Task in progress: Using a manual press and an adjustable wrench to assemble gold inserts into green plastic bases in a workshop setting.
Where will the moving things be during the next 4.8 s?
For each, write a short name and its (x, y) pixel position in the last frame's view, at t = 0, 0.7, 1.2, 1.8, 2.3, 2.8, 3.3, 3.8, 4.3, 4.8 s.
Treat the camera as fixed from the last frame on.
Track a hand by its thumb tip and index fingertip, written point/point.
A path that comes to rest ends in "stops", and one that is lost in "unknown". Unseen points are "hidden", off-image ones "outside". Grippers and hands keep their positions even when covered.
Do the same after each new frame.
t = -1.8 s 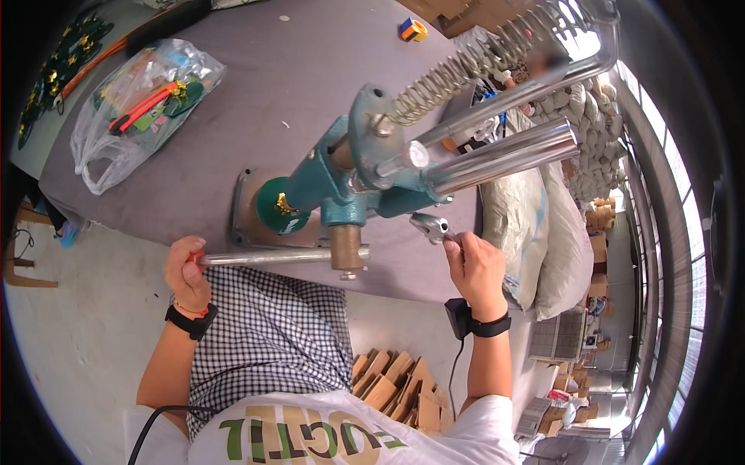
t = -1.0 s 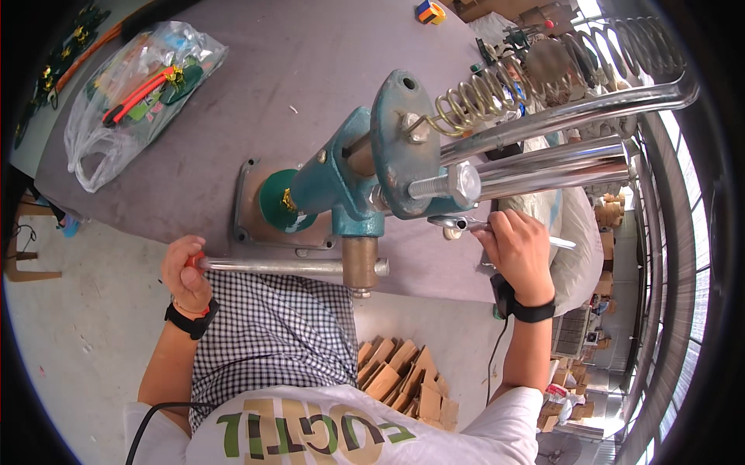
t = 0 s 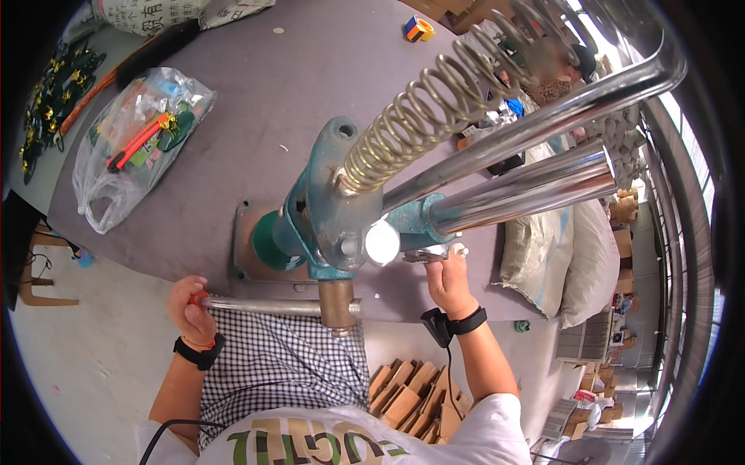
teal manual lever press: (332, 227) (347, 217) (348, 216) (329, 223) (338, 214) (340, 217) (342, 222) (333, 223) (332, 212) (336, 223)
silver adjustable wrench: (440, 256) (491, 258) (479, 253) (431, 259) (471, 263) (454, 255) (457, 255) (446, 251) (431, 259) (432, 293)
left hand: (189, 310)/(199, 285) (192, 305)/(201, 280) (194, 306)/(201, 280) (186, 307)/(197, 284) (190, 299)/(199, 278) (189, 302)/(199, 279) (189, 306)/(199, 282) (185, 306)/(196, 283) (183, 285)/(197, 268) (171, 257)/(187, 246)
right hand: (427, 261)/(429, 259) (470, 261)/(494, 262) (456, 258)/(473, 256) (424, 260)/(414, 258) (452, 265)/(470, 267) (437, 256)/(449, 256) (431, 256)/(451, 256) (422, 256)/(441, 256) (417, 262)/(418, 258) (419, 295)/(427, 298)

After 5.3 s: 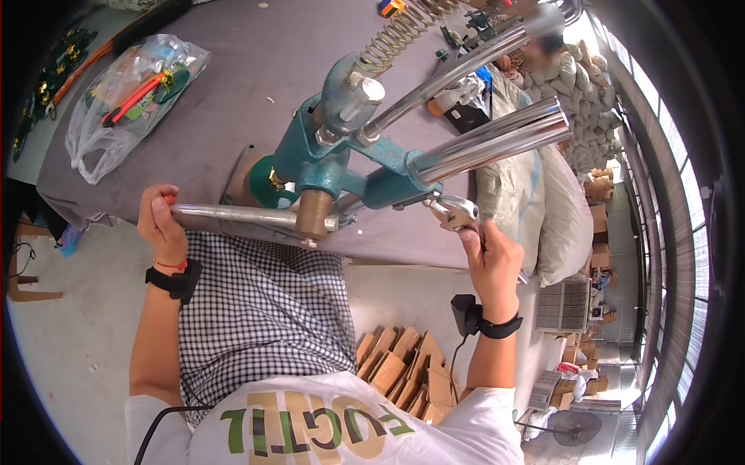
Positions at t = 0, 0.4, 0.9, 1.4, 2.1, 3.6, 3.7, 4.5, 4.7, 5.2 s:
teal manual lever press: (332, 157) (332, 160) (333, 170) (334, 190) (339, 158) (343, 177) (343, 180) (344, 156) (345, 156) (346, 162)
silver adjustable wrench: (480, 235) (499, 229) (452, 230) (442, 237) (465, 240) (483, 224) (485, 228) (468, 225) (494, 233) (469, 237)
left hand: (155, 197)/(170, 188) (157, 202)/(172, 192) (157, 208)/(173, 196) (159, 222)/(173, 210) (167, 205)/(179, 194) (168, 214)/(180, 206) (169, 213)/(181, 206) stops
right hand: (458, 232)/(479, 244) (469, 227)/(500, 238) (441, 228)/(439, 219) (435, 233)/(426, 234) (457, 236)/(454, 233) (464, 231)/(486, 234) (465, 231)/(486, 234) (455, 225)/(459, 235) (481, 233)/(496, 243) (449, 237)/(476, 243)

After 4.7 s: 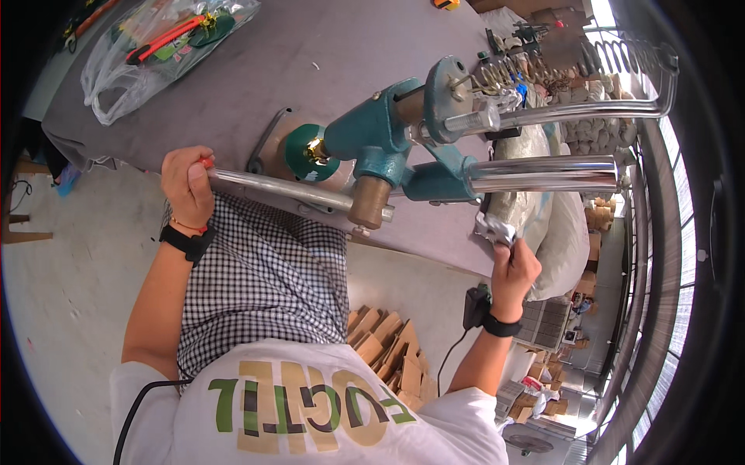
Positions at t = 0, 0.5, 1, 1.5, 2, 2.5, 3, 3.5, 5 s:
teal manual lever press: (384, 139) (383, 145) (384, 149) (385, 146) (379, 152) (387, 153) (374, 151) (374, 133) (390, 121)
silver adjustable wrench: (506, 244) (484, 242) (472, 235) (485, 234) (486, 232) (464, 233) (451, 228) (435, 221) (437, 223)
left hand: (199, 163)/(207, 153) (194, 166)/(204, 155) (194, 166)/(205, 157) (190, 169)/(201, 158) (190, 174)/(200, 161) (196, 172)/(205, 163) (193, 172)/(203, 165) (200, 160)/(208, 153) (317, 134)/(316, 105)
right hand: (495, 241)/(506, 253) (465, 239)/(489, 250) (452, 240)/(467, 245) (464, 237)/(491, 244) (461, 238)/(490, 243) (444, 234)/(461, 244) (432, 228)/(442, 236) (431, 221)/(426, 225) (465, 162)/(480, 152)

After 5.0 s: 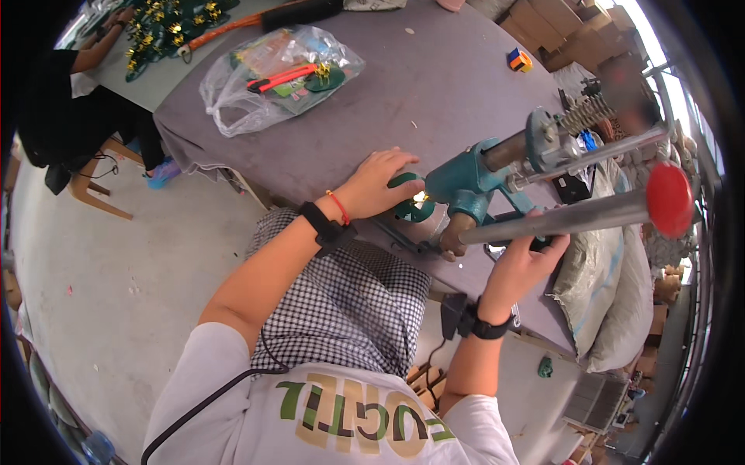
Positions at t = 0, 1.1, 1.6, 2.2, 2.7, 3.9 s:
teal manual lever press: (477, 180) (515, 197) (515, 188) (529, 194) (533, 199) (512, 186)
green plastic base with gold insert: (411, 198) (459, 228) (358, 169) stops
green plastic base with gold insert: (325, 77) (325, 77) (325, 77) (343, 81) (462, 225) (462, 225)
left hand: (416, 186)/(416, 161) (463, 240)/(468, 217) (412, 255)/(415, 208) (348, 87)/(342, 75) (461, 230)/(468, 199) (465, 236)/(471, 203)
right hand: (537, 218)/(550, 210) (691, 268)/(675, 205) (671, 187)/(664, 171) (665, 179)/(663, 168) (676, 183)/(663, 173) (476, 319)/(474, 303)

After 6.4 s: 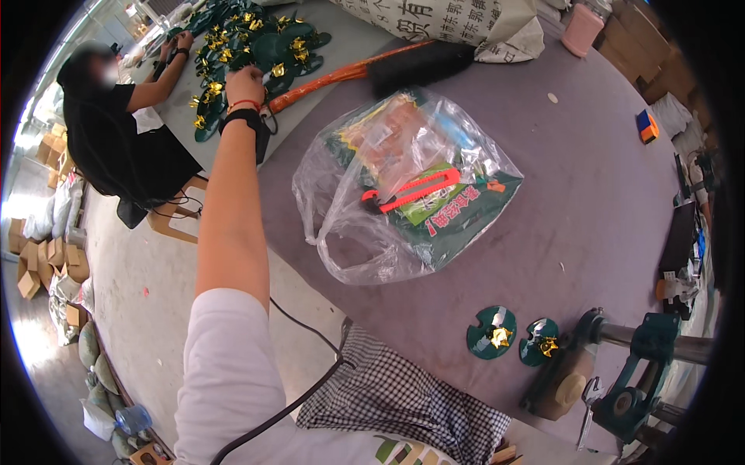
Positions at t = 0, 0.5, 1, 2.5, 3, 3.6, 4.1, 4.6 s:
teal manual lever press: hidden hidden hidden (620, 332) (630, 339) (638, 356) (637, 341) (639, 340)
green plastic base with gold insert: hidden (211, 71) (555, 365) (582, 412) (577, 406) stops
left hand: (261, 78)/(262, 73) (224, 72)/(224, 62) (534, 330)/(551, 287) (566, 403)/(594, 359) (566, 400)/(590, 361) (573, 400)/(591, 367) stops

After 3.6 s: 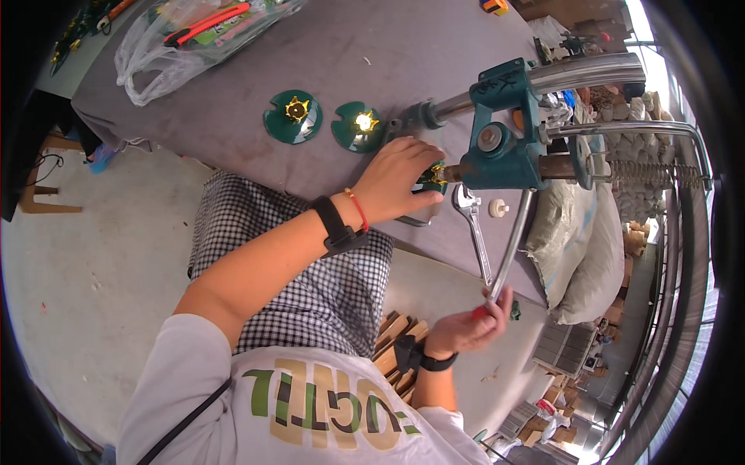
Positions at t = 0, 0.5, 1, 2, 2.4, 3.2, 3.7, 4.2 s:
teal manual lever press: (501, 137) (496, 134) (498, 133) (502, 136) (497, 131) (498, 130) (509, 141) (532, 156)
green plastic base with gold insert: (431, 178) (428, 176) (429, 177) (434, 179) (411, 173) (436, 177) (346, 75) (326, 68)
left hand: (437, 197)/(442, 154) (435, 195)/(440, 152) (436, 197)/(440, 158) (437, 190)/(441, 161) (416, 181)/(416, 155) (439, 186)/(438, 158) (353, 81)/(339, 61) (463, 196)/(463, 112)
right hand: (489, 318)/(486, 299) (434, 260)/(440, 248) (437, 266)/(444, 255) (682, 171)/(670, 146) (681, 164)/(668, 142) (682, 161)/(665, 148) (692, 163)/(671, 144) (679, 179)/(655, 138)

